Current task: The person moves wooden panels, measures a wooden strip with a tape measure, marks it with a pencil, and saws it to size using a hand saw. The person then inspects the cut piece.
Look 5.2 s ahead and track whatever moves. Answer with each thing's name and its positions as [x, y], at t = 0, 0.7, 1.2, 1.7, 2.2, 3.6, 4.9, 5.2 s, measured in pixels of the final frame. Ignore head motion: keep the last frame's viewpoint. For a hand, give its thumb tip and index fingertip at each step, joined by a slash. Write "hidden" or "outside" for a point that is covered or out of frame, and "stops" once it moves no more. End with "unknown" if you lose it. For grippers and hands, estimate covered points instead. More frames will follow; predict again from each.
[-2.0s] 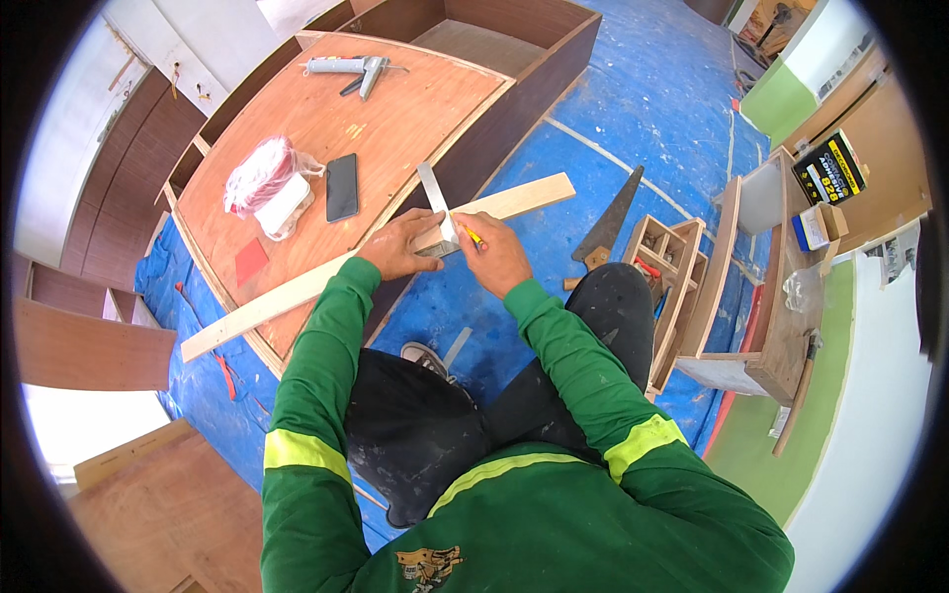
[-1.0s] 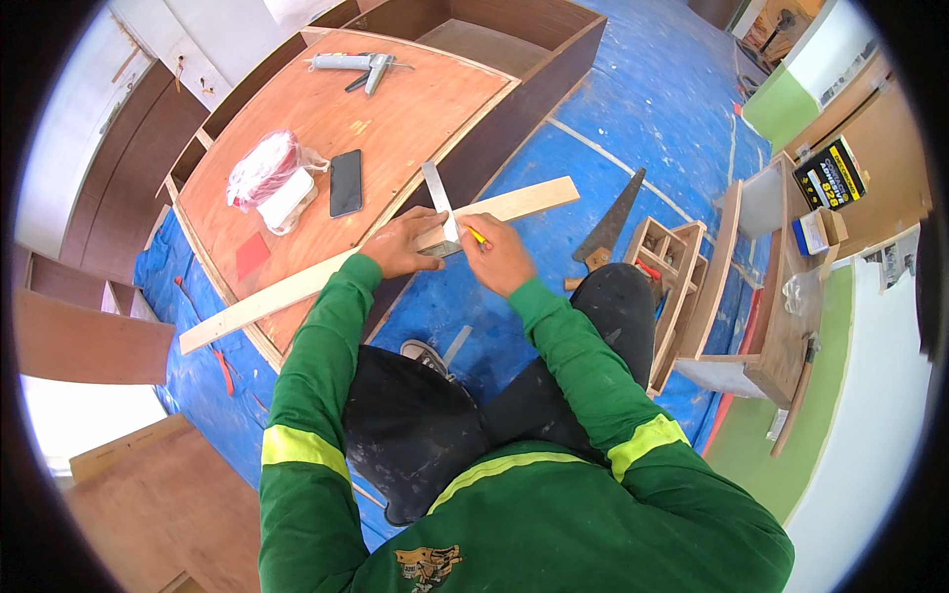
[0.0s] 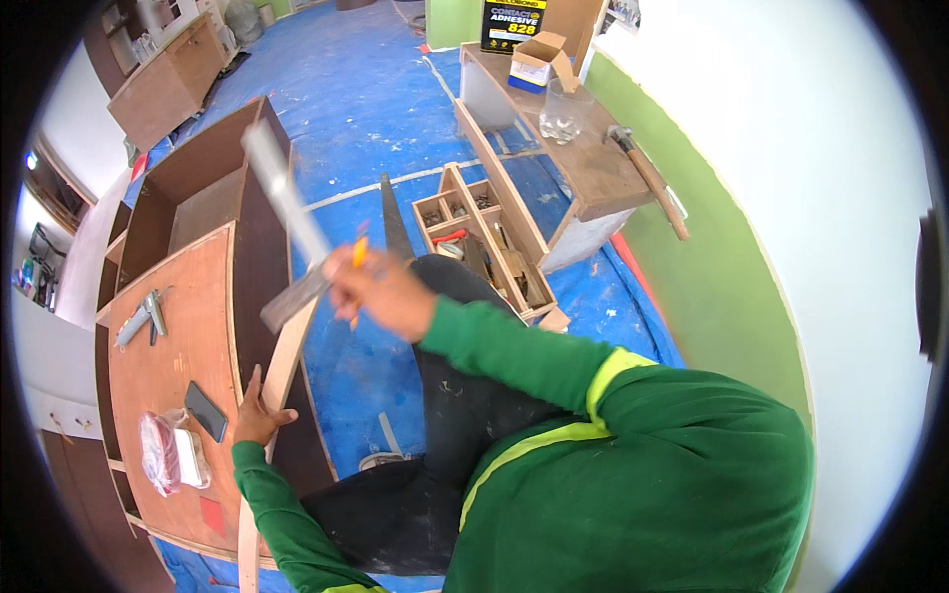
long pale wooden strip: [268, 403] [266, 415] [268, 416] [272, 403] [246, 437] [270, 418] [277, 390] [317, 282]
metal try square: [301, 230] [531, 255] [513, 266] [513, 266] hidden hidden hidden hidden
yellow pencil: [359, 264] [551, 269] [521, 273] [534, 278] [534, 278] [534, 278] hidden hidden
hand saw with wooden handle: [394, 230] [394, 230] [394, 230] [394, 230] [394, 230] [398, 246] [458, 185] [593, 115]
left hand: [295, 421]/[254, 366] [288, 408]/[248, 376] [291, 416]/[257, 386] [289, 409]/[260, 381] [440, 435]/[452, 399] [238, 424]/[216, 413] [304, 395]/[270, 361] [375, 259]/[344, 220]
right hand: [332, 267]/[332, 284] [538, 272]/[543, 280] [517, 285]/[522, 282] [536, 332]/[536, 325] [515, 317]/[519, 317] [390, 272]/[399, 268] [529, 250]/[525, 230] [655, 235]/[658, 206]

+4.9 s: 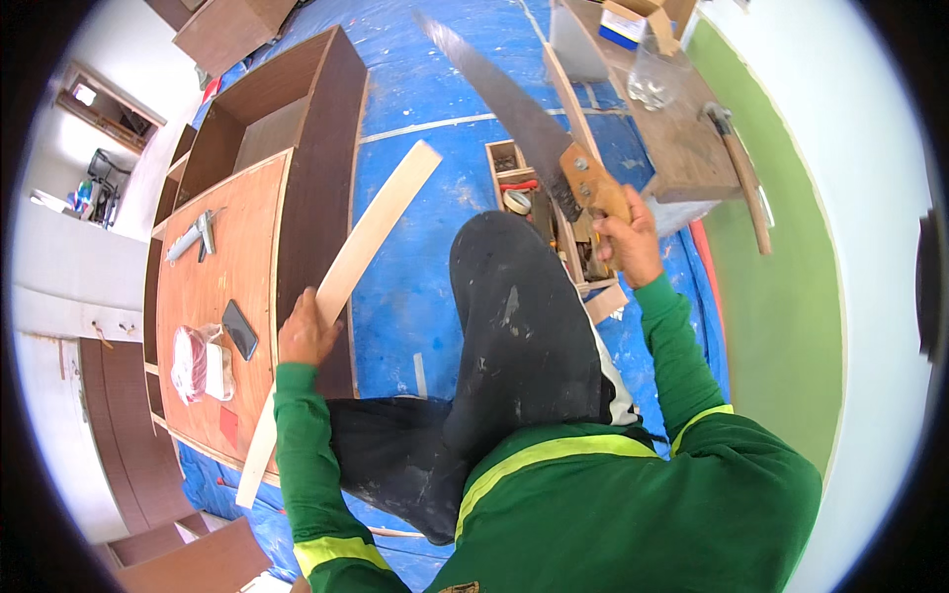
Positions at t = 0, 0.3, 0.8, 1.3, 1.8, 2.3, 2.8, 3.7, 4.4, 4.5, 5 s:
long pale wooden strip: [314, 314] [367, 215] [397, 231] [322, 314] [295, 335] [363, 238] [437, 274] [349, 265] stops
hand saw with wooden handle: [537, 133] [698, 88] [803, 149] [539, 96] [484, 158] [601, 135] [664, 149] [550, 167] [467, 221] [470, 219] [460, 224]
left hand: [339, 324]/[311, 286] [430, 200]/[403, 154] [470, 189]/[462, 153] [362, 296]/[326, 256] [332, 329]/[285, 305] [444, 203]/[405, 165] [515, 238]/[491, 211] [422, 239]/[368, 206] [371, 201]/[365, 216] [372, 201]/[366, 216] [377, 201]/[373, 208]
right hand: [598, 220]/[599, 197] [739, 246]/[750, 211] [783, 379]/[789, 345] [649, 269]/[637, 209] [609, 297]/[606, 248] [676, 310]/[684, 271] [717, 302]/[723, 271] [644, 304]/[656, 289] [565, 322]/[583, 304] [564, 323]/[583, 305] [548, 317]/[545, 277]

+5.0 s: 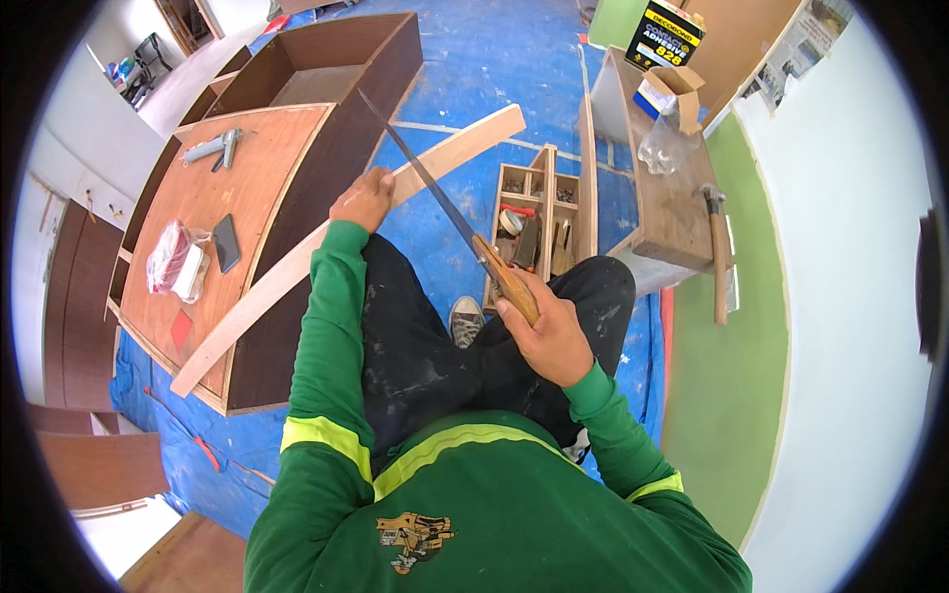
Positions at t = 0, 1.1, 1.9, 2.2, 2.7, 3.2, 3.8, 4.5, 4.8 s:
hand saw with wooden handle: [452, 212] [483, 305] [454, 259] [452, 253] [403, 167] [454, 240] [463, 266] [481, 287] [418, 196]
left hand: [389, 173]/[381, 180] [396, 173]/[384, 185] [398, 175]/[386, 189] stops
right hand: [502, 305]/[510, 272] [537, 419]/[548, 374] [499, 356]/[507, 316] [493, 346]/[502, 309] [434, 228]/[444, 201] [507, 336]/[512, 300] [532, 362]/[532, 319] [543, 383]/[543, 338] [468, 272]/[473, 243]

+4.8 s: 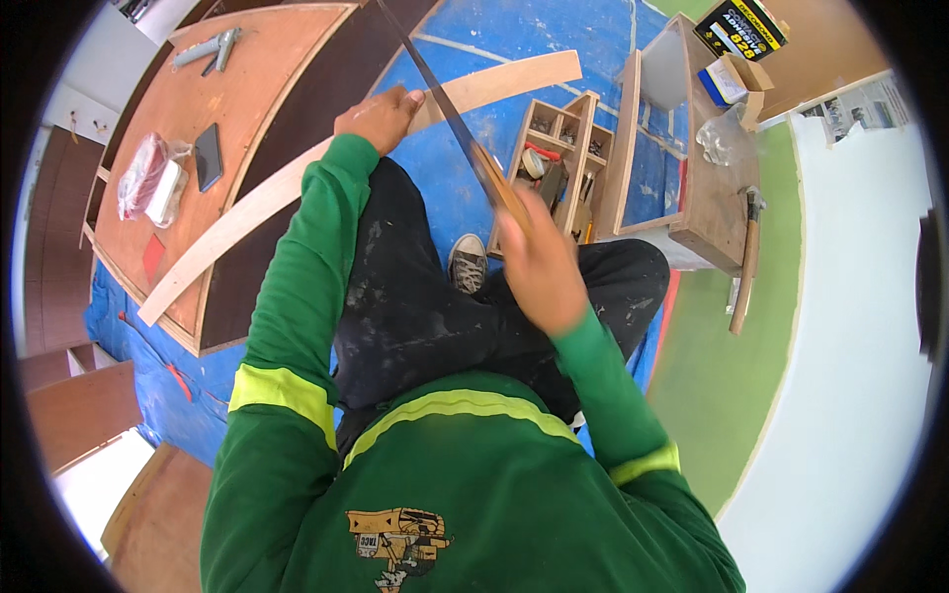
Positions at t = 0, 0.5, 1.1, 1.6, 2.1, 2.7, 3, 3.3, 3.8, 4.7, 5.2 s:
hand saw with wooden handle: [460, 126] [514, 240] [477, 190] [437, 77] [483, 186] [506, 238] [433, 85] [511, 258] [450, 139] [515, 265] [474, 192]
right hand: [506, 229]/[516, 195] [569, 377]/[578, 328] [521, 299]/[533, 256] [470, 172]/[483, 147] [521, 292]/[534, 250] [549, 361]/[561, 315] [472, 190]/[486, 157] [557, 384]/[567, 341] [490, 241]/[501, 205] [558, 381]/[568, 333] [514, 302]/[526, 258]

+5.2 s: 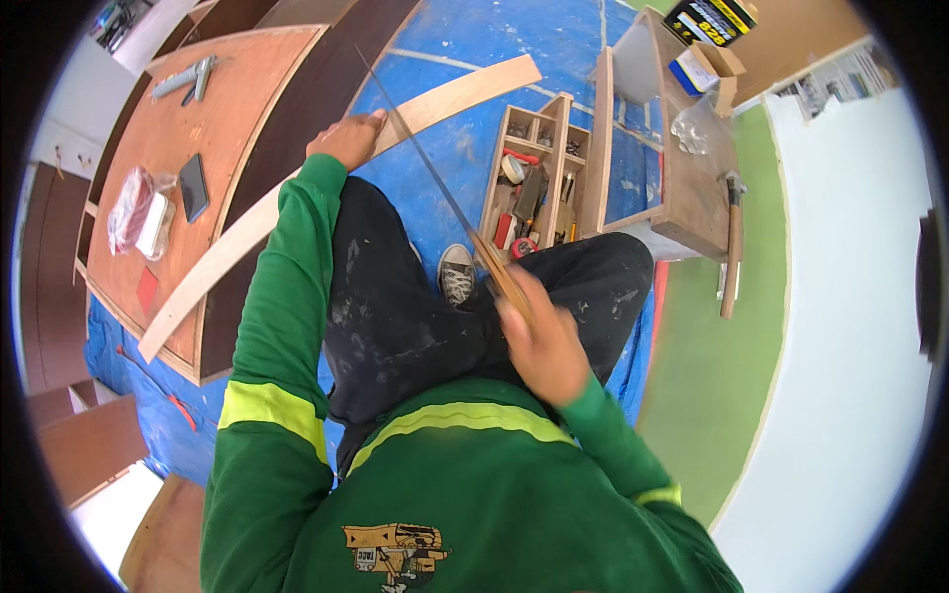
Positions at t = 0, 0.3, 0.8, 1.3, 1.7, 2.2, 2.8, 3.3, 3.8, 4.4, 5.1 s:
long pale wooden strip: [317, 168] [314, 172] [317, 170] [306, 166] [315, 160] [315, 163] [317, 171] [322, 162] [309, 174] [302, 180] [302, 183]
hand saw with wooden handle: [452, 203] [444, 195] [494, 271] [441, 188] [429, 132] [492, 266] [489, 260] [406, 130] [398, 111] [425, 177] [436, 192]
left hand: [378, 117]/[367, 125] [384, 111]/[372, 123] [385, 114]/[374, 122] [370, 113]/[359, 125] [376, 107]/[366, 118] [374, 112]/[364, 126] [380, 115]/[367, 126] [401, 155]/[367, 132] [400, 162]/[375, 123] [381, 162]/[373, 129] [374, 160]/[367, 129]
right hand: [500, 308]/[509, 264] [498, 301]/[507, 260] [544, 379]/[552, 330] [485, 292]/[494, 252] [465, 239]/[476, 209] [535, 376]/[546, 327] [539, 374]/[550, 327] [439, 207]/[452, 174] [450, 200]/[457, 169] [477, 278]/[484, 236] [492, 295]/[500, 250]

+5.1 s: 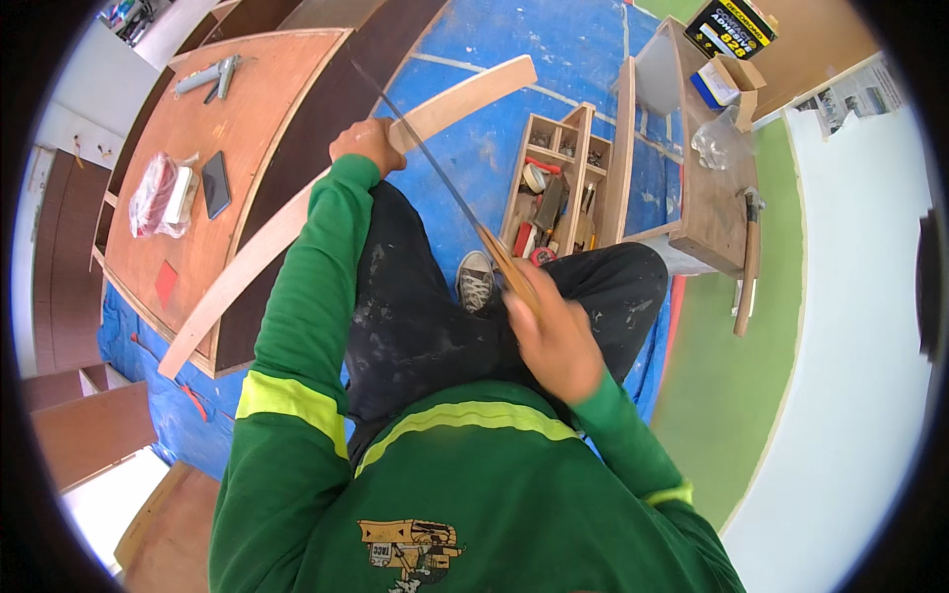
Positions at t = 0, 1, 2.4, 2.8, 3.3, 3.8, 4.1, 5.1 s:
hand saw with wooden handle: [460, 200] [444, 185] [433, 162] [482, 239] [399, 113] [443, 188] [413, 130] [515, 285]
right hand: [510, 304]/[520, 260] [503, 283]/[512, 240] [489, 260]/[499, 220] [539, 353]/[547, 304] [445, 199]/[458, 171] [501, 286]/[509, 245] [462, 223]/[471, 192] [566, 395]/[574, 348]

